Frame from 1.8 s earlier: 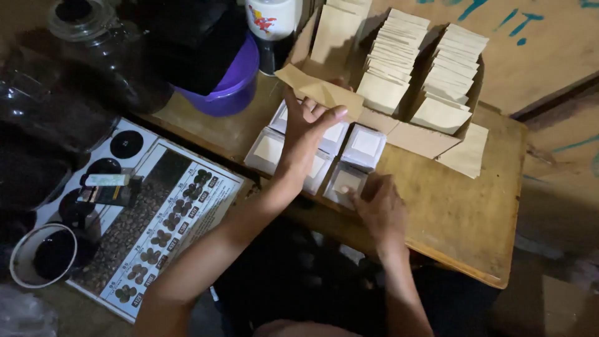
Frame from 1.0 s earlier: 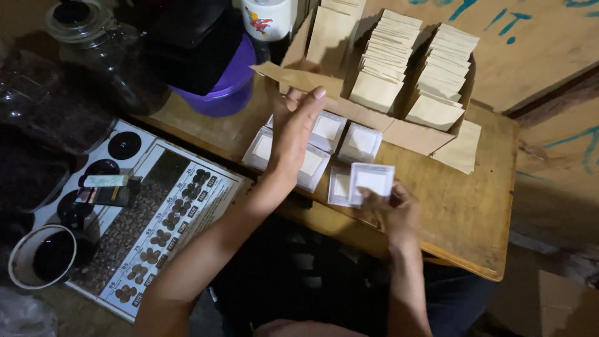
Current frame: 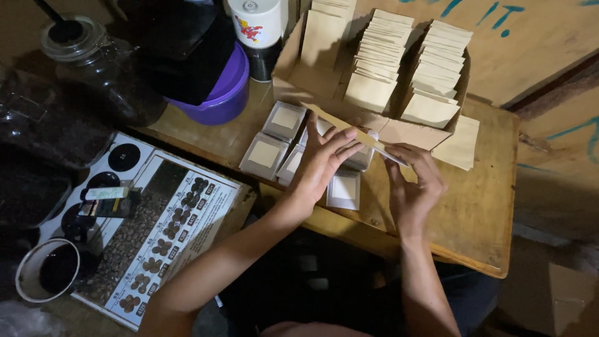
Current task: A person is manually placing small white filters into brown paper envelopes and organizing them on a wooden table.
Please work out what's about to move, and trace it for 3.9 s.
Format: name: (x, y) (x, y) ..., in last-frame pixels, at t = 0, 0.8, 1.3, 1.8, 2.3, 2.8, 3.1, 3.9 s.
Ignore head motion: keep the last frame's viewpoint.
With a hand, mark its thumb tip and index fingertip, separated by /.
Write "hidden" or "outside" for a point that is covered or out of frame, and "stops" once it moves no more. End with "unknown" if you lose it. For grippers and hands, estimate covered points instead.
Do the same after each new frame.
brown paper envelope: (343, 126) (357, 141) (364, 137) (369, 145) (359, 128) (331, 36) (321, 42) (325, 37)
left hand: (356, 127)/(312, 109) (361, 139)/(334, 126) (357, 127)/(317, 111) (362, 141)/(364, 134) (335, 114)/(336, 108) (310, 11)/(311, 4) (296, 25)/(305, 21) (298, 36)/(301, 43)
right hand: (381, 154)/(385, 150) (379, 154)/(385, 156) (385, 150)/(405, 139) (389, 147)/(398, 120) (396, 110)/(400, 108) (362, 14)/(367, 12) (346, 30)/(339, 27) (361, 15)/outside

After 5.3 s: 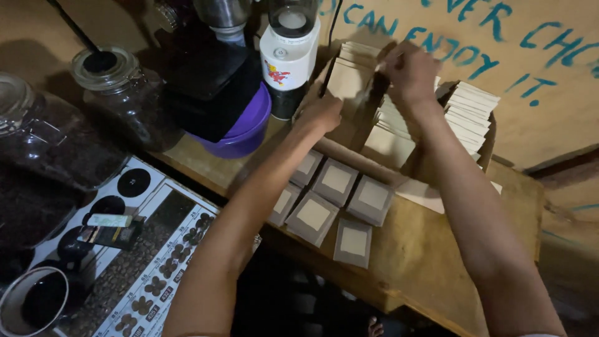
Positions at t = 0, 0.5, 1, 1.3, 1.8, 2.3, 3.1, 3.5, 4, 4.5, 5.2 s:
brown paper envelope: (495, 188) (495, 188) (495, 188) (494, 213) (565, 192) (489, 197) (423, 217) (413, 216) (414, 217) (419, 218) (423, 221)
left hand: (337, 117)/(333, 120) (348, 125)/(351, 112) (361, 150)/(365, 135) (371, 152)/(376, 135) (391, 180)/(395, 165) (436, 225)/(422, 181) (384, 209)/(381, 201) (379, 210)/(373, 200) (375, 208)/(374, 195) (381, 213)/(380, 201) (382, 214)/(384, 201)
right hand: (392, 67)/(387, 66) (538, 135)/(547, 132) (488, 202)/(512, 205) (503, 205)/(522, 203) (569, 199)/(572, 216) (463, 207)/(486, 190) (418, 213)/(430, 190) (420, 207)/(435, 181) (417, 210)/(435, 188) (419, 210)/(433, 200) (420, 215)/(424, 208)

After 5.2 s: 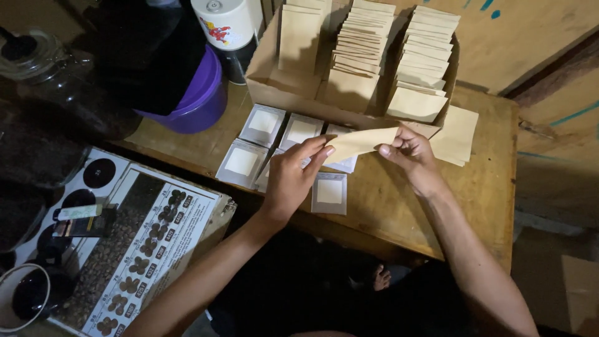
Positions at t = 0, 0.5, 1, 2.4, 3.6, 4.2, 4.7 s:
brown paper envelope: (359, 143) (363, 139) (355, 141) (286, 135) (299, 149) (314, 153) (314, 155)
small white filter: (329, 193) (329, 193) (329, 193) (329, 193) (358, 172) (363, 178) (356, 170)
left hand: (332, 149)/(332, 137) (329, 149)/(332, 134) (320, 140)/(323, 134) (297, 127)/(253, 103) (299, 134)/(274, 128) (329, 150)/(289, 121) (320, 143)/(288, 127)
right hand: (376, 147)/(379, 139) (392, 145)/(386, 140) (386, 147)/(374, 138) (323, 207)/(359, 189) (343, 175)/(351, 169) (350, 176)/(351, 170) (348, 173)/(362, 171)

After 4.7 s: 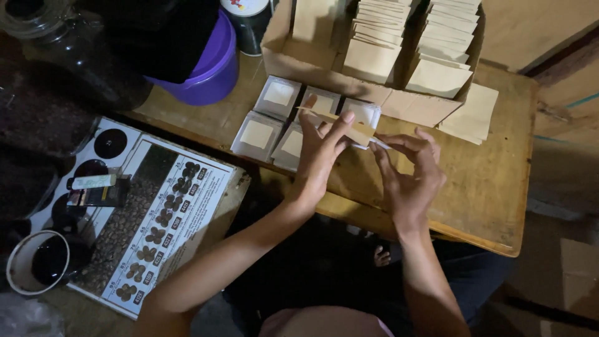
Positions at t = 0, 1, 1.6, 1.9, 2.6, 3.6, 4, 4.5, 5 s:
brown paper envelope: (338, 124) (366, 128) (377, 136) (366, 117) (316, 0) (315, 10) (313, 6) outside (314, 10)
left hand: (349, 109)/(310, 96) (350, 105)/(305, 75) (362, 126)/(366, 120) (340, 105)/(343, 96) outside (294, 11)/(299, 4) (300, 22)/(306, 19) (309, 6)/outside (331, 31)/(338, 23)
right hand: (373, 143)/(389, 139) (392, 137)/(419, 111) (390, 122)/(425, 106) (397, 105)/(406, 99) outside outside (349, 0)/outside outside (525, 71)/(525, 75)

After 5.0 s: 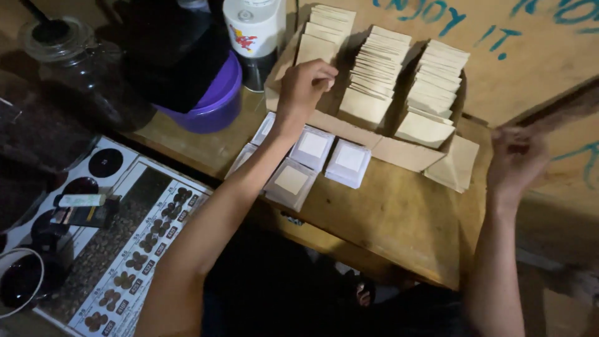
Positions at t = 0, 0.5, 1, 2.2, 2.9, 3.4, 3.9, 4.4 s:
brown paper envelope: (455, 163) (455, 163) (462, 164) (369, 123) (371, 128) (373, 128) (371, 127) (385, 129)
left hand: (330, 82)/(337, 76) (336, 108)/(337, 102) (342, 119)/(343, 113) (346, 126)/(337, 131) (344, 123)/(331, 136) (345, 124)/(332, 137) (344, 122)/(331, 129) (352, 127)/(344, 134)
right hand: (502, 132)/(502, 136) (448, 163)/(481, 163) (464, 164)/(489, 165) (406, 120)/(417, 116) (391, 136)/(413, 124) (390, 138)/(410, 128) (391, 136)/(397, 141) (397, 142)/(404, 141)

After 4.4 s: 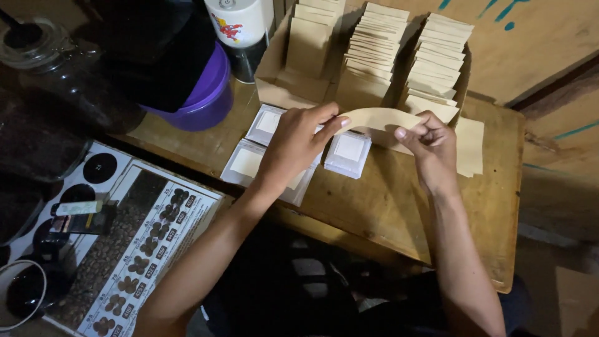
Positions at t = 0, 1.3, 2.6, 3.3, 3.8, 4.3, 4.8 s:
brown paper envelope: (379, 123) (379, 118) (364, 119) (313, 106) (312, 104) (308, 105) (331, 124)
small white filter: (348, 151) (348, 151) (348, 151) (348, 151) (349, 154) (381, 161) (392, 149)
left hand: (345, 120)/(337, 128) (340, 123)/(340, 114) (359, 139)/(311, 80) (321, 111)/(282, 88) (323, 114)/(280, 84) (314, 108)/(282, 88) (329, 110)/(307, 108)
right hand: (396, 131)/(404, 130) (413, 128)/(401, 120) (380, 161)/(377, 154) (366, 158)/(377, 158) (347, 164)/(373, 156) (388, 169)/(387, 162) (388, 155)/(418, 152)

